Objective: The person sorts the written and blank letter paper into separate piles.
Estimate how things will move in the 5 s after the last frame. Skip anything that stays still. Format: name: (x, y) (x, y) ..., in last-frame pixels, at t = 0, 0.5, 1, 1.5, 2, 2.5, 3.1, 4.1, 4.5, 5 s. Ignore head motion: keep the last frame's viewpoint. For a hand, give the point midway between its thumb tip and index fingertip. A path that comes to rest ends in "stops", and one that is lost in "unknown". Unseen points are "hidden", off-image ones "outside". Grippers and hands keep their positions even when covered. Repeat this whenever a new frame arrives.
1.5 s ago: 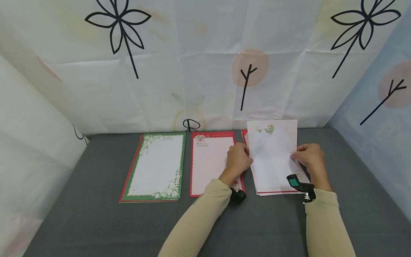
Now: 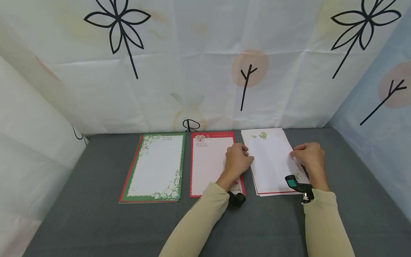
red-bordered letter paper with writing: (215, 163) (215, 163) (215, 163) (215, 163) (215, 163) (215, 163) (217, 163) (198, 149) (175, 150) (160, 160)
left hand: (250, 154) (243, 150) (217, 146) (198, 146) (195, 152) (193, 156) (192, 155) (169, 148) (147, 149) (134, 156)
right hand: (294, 153) (285, 146) (266, 141) (248, 143) (239, 152) (235, 159) (237, 157) (223, 145) (201, 148) (183, 158)

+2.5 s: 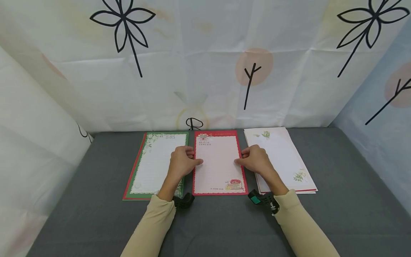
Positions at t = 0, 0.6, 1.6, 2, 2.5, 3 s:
red-bordered letter paper with writing: (218, 162) (220, 161) (201, 148) (179, 149) (163, 158) (160, 161)
left hand: (196, 155) (195, 154) (173, 146) (151, 148) (138, 154) (134, 160)
right hand: (238, 158) (240, 156) (226, 144) (204, 147) (186, 156) (182, 160)

